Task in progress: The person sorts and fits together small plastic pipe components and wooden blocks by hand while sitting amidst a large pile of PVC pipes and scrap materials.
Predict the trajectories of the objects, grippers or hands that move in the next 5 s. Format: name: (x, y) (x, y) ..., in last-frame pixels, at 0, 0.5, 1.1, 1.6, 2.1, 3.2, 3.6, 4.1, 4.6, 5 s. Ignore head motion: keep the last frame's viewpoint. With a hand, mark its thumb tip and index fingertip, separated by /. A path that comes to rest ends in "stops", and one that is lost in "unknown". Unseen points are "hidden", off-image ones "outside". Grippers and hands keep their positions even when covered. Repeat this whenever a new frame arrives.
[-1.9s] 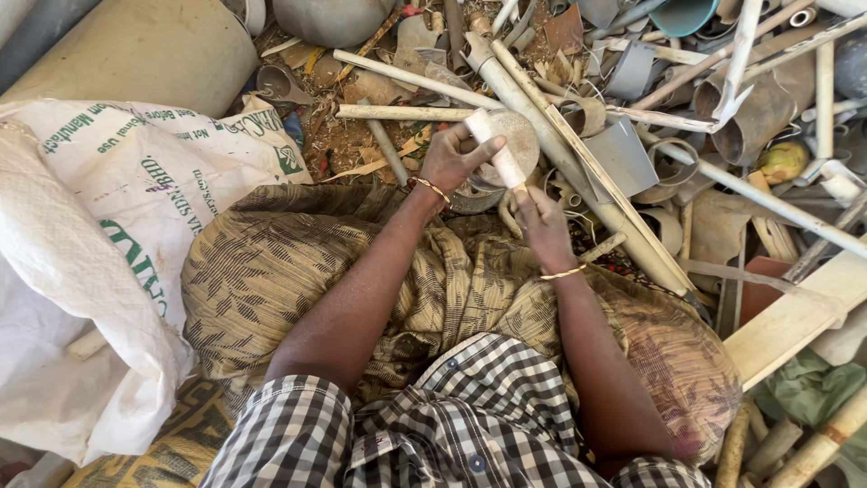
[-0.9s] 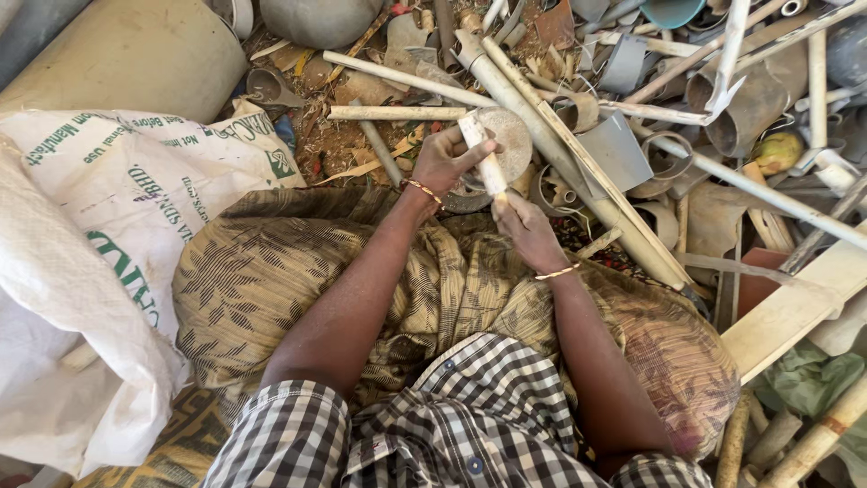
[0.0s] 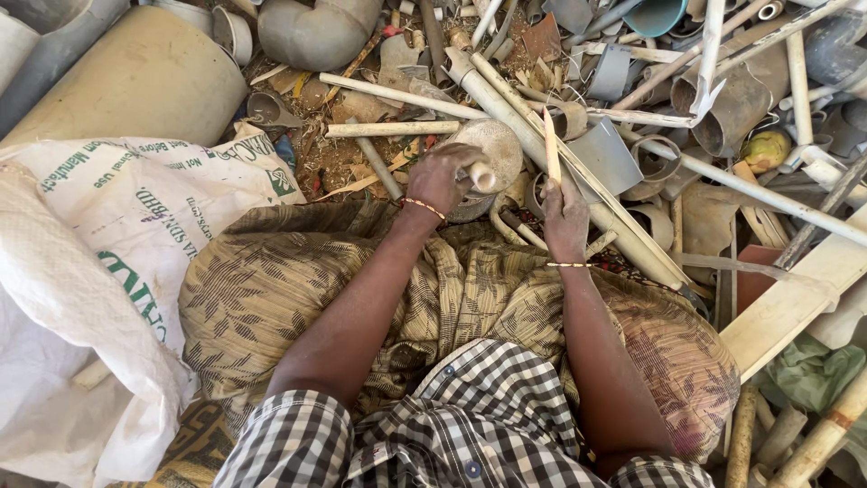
short white PVC pipe: (480, 176) (461, 141) (424, 104) (411, 101) (425, 108) (476, 158) (482, 168) (485, 163) (488, 155) (482, 163)
thin pointed wooden stick: (551, 146) (548, 142) (581, 181) (469, 225) (479, 230) (468, 230) stops
wooden-handled knife: hidden hidden hidden hidden hidden (514, 193) (485, 202) (490, 194) (486, 184) (531, 174)
left hand: (476, 176)/(486, 155) (469, 152)/(454, 134) (428, 118)/(414, 103) (431, 123)/(415, 109) (443, 126)/(429, 123) (479, 190)/(462, 158) (477, 202)/(463, 161) (474, 192)/(466, 158) (473, 189)/(467, 157) (471, 189)/(457, 156)
right hand: (552, 181)/(548, 195) (547, 179)/(543, 195) (571, 207)/(579, 200) (495, 242)/(481, 224) (424, 240)/(418, 230) (502, 191)/(508, 181) (486, 191)/(491, 189) (490, 181)/(496, 172) (494, 184)/(499, 184) (523, 166)/(525, 170)

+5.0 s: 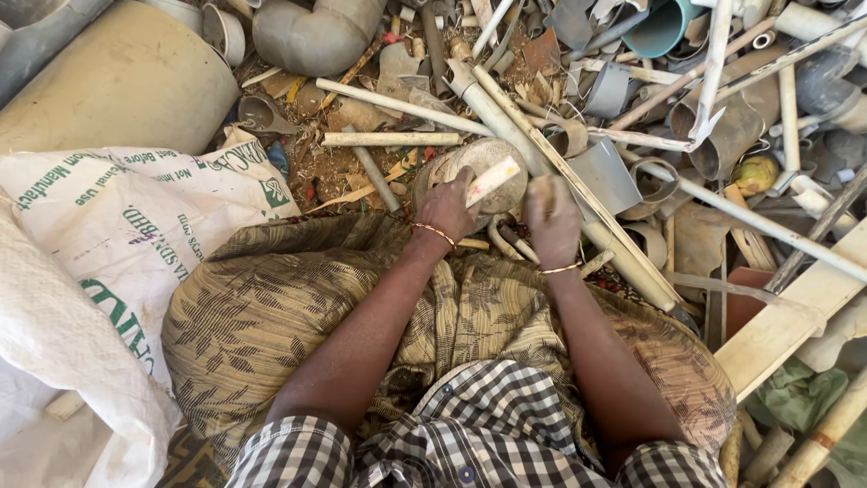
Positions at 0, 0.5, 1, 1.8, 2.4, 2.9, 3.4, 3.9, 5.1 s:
short white PVC pipe: (492, 180) (491, 167) (508, 189) (495, 177) (491, 179) (492, 178) (493, 180) (490, 184) (500, 177)
wooden-handled knife: (542, 194) (553, 198) (556, 190) (522, 204) (533, 183) (526, 196) (518, 197) (530, 203) (552, 182)
left hand: (479, 207)/(466, 172) (499, 186)/(487, 160) (506, 204)/(506, 181) (492, 200)/(478, 173) (493, 202)/(473, 171) (494, 198)/(479, 172) (464, 174)/(474, 187) (467, 173)/(474, 196) (496, 183)/(482, 174)
right hand: (534, 186)/(535, 190) (526, 200)/(528, 191) (529, 197)/(532, 188) (523, 209)/(521, 189) (523, 198)/(528, 177) (516, 204)/(526, 177) (515, 207)/(525, 184) (508, 208)/(509, 197) (547, 185)/(553, 170)

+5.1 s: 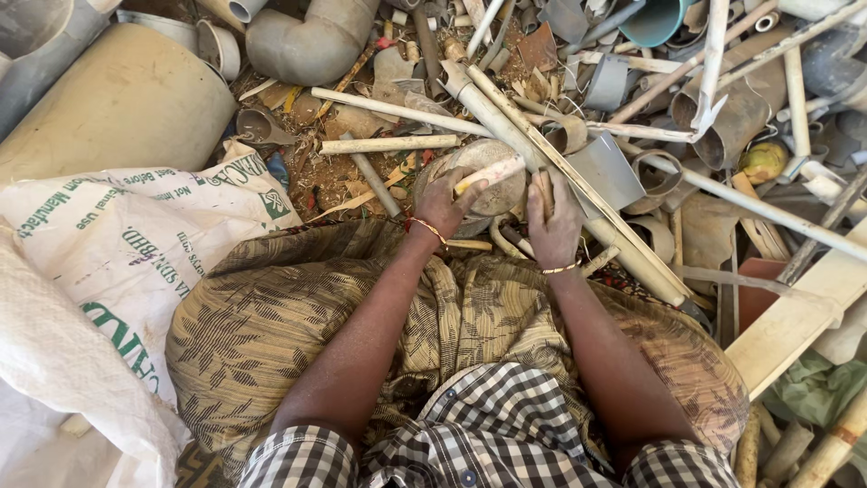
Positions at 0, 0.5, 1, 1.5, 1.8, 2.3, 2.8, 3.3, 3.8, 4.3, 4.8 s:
short white PVC pipe: (489, 176) (486, 177) (485, 170) (491, 177) (465, 197) (461, 194) (471, 210) (470, 201) (473, 191) (493, 208) (508, 195)
wooden-handled knife: (540, 179) (512, 195) (522, 188) (551, 164) (534, 181) (537, 230) (538, 315) (532, 336) (526, 340) (524, 308) (547, 281)
left hand: (485, 183)/(471, 174) (482, 201)/(475, 171) (472, 196)/(470, 163) (468, 172)/(477, 177) (454, 168)/(466, 178) (451, 158)/(452, 172) (462, 166)/(464, 176) (445, 156)/(434, 163) (451, 139)/(440, 150) (470, 173)/(483, 165) (499, 190)/(490, 167)
right hand: (536, 182)/(541, 166) (508, 201)/(521, 190) (512, 190)/(514, 190) (544, 175)/(538, 178) (521, 195)/(517, 183) (534, 232)/(534, 222) (539, 329)/(544, 302) (524, 353)/(533, 326) (526, 352)/(538, 322) (535, 318)/(518, 289) (539, 291)/(551, 267)

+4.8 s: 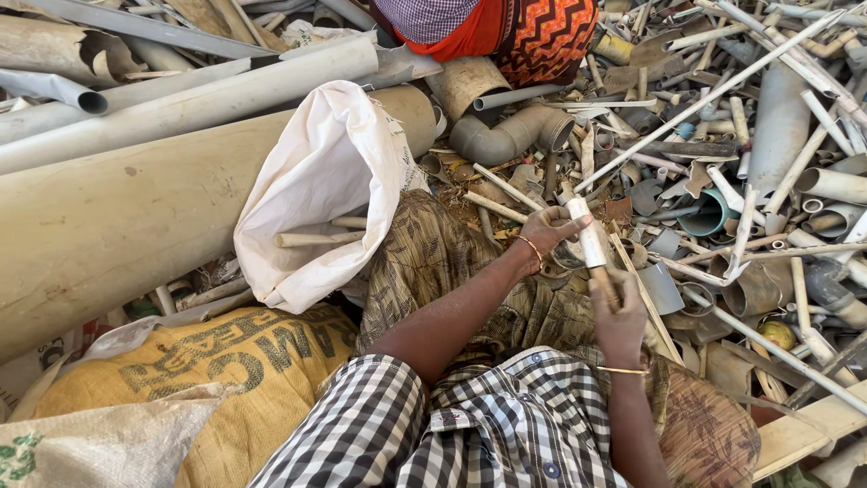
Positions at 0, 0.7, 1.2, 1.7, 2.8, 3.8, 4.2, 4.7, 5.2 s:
short white PVC pipe: (587, 232) (586, 221) (577, 223) (590, 217) (560, 226) (589, 222) (575, 238) (588, 231) (575, 238)
wooden-handled knife: (601, 281) (607, 268) (592, 268) (604, 265) (584, 270) (601, 272) (598, 287) (601, 282) (601, 260)
right hand: (596, 283)/(606, 274) (597, 264)/(603, 262) (594, 267)/(589, 266) (606, 265)/(601, 263) (589, 277)/(586, 273) (604, 277)/(597, 270) (591, 288)/(596, 281) (606, 280)/(594, 280) (596, 284)/(592, 278)

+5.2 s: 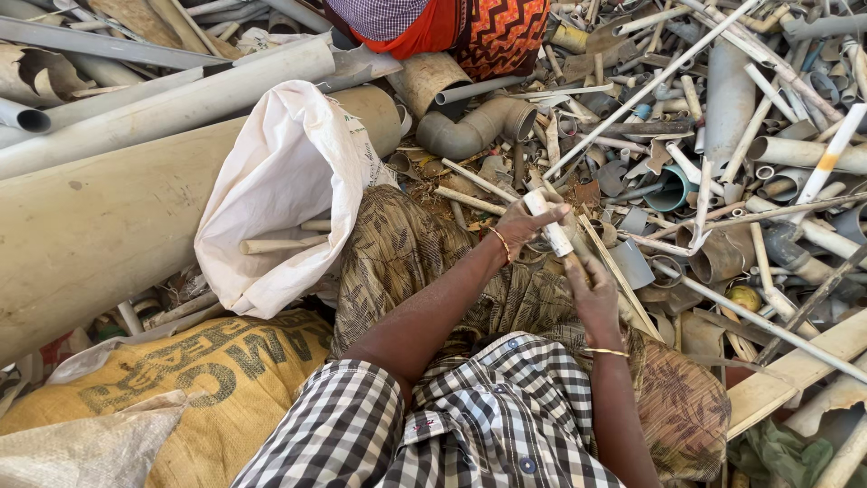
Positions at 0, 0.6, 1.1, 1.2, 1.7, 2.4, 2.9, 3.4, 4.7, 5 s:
short white PVC pipe: (547, 224) (557, 188) (483, 134) hidden hidden hidden hidden hidden hidden hidden
wooden-handled knife: (574, 241) (662, 264) (620, 258) (626, 255) (614, 275) (588, 367) (560, 369) (556, 354) hidden hidden
curved grey PVC piece: (631, 263) (631, 263) (631, 263) (631, 263) (631, 263) (631, 263) (631, 263) (631, 263) (704, 256) (720, 310)
left hand: (563, 208)/(561, 203) (558, 203)/(552, 182) (474, 148)/(465, 135) (387, 129)/(373, 117) (299, 185)/(286, 172) (422, 253)/(410, 256) (429, 276)/(428, 267) (487, 231)/(485, 226) (517, 221)/(518, 215) (510, 221)/(511, 217)
right hand: (572, 265)/(568, 260) (634, 274)/(646, 270) (607, 271)/(607, 259) (621, 266)/(619, 262) (614, 278)/(614, 275) (581, 381)/(584, 367) (561, 385)/(556, 362) (560, 368)/(547, 346) (740, 291)/(741, 287) (757, 330)/(755, 337)

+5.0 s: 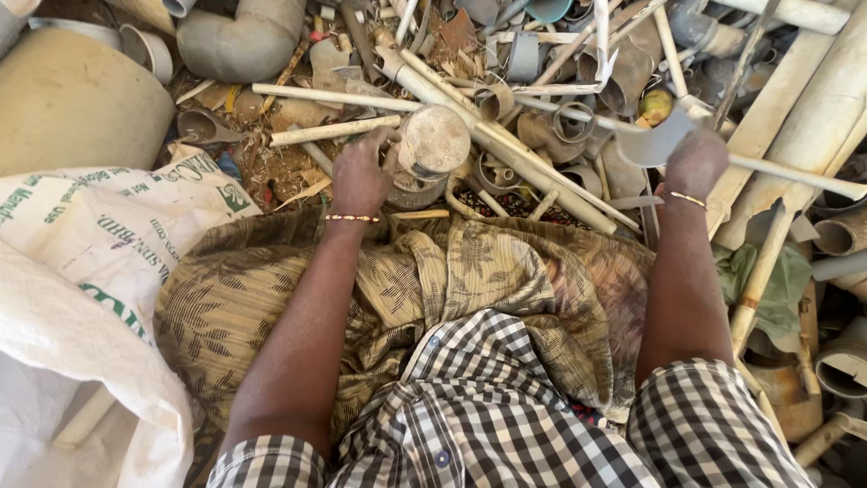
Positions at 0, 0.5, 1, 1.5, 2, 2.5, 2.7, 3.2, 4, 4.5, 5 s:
wooden-handled knife: hidden hidden hidden hidden (582, 251) (568, 218) (560, 200) (534, 143) (393, 201) (396, 199) (397, 194)
curved grey PVC piece: (654, 138) (569, 123) (386, 144) (416, 140) (388, 136) (379, 132) (383, 128) (375, 126) (362, 146) (383, 151) (384, 154)
left hand: (398, 151)/(396, 143) (400, 141)/(404, 139) (330, 127)/(376, 113) (395, 125)/(396, 117) (377, 123)/(358, 110) (364, 121)/(347, 105) (359, 119)/(359, 94) (323, 116)/(372, 94) (343, 148)/(339, 136) (363, 159)/(364, 144) (366, 163)/(361, 147)
right hand: (690, 140)/(688, 148) (615, 137)/(617, 139) (511, 231)/(512, 223) (542, 285)/(540, 280) (572, 270)/(571, 261) (592, 261)/(595, 247) (603, 247)/(608, 231) (528, 164)/(535, 131) (407, 210)/(405, 210) (413, 202)/(407, 174) (412, 199)/(407, 175)

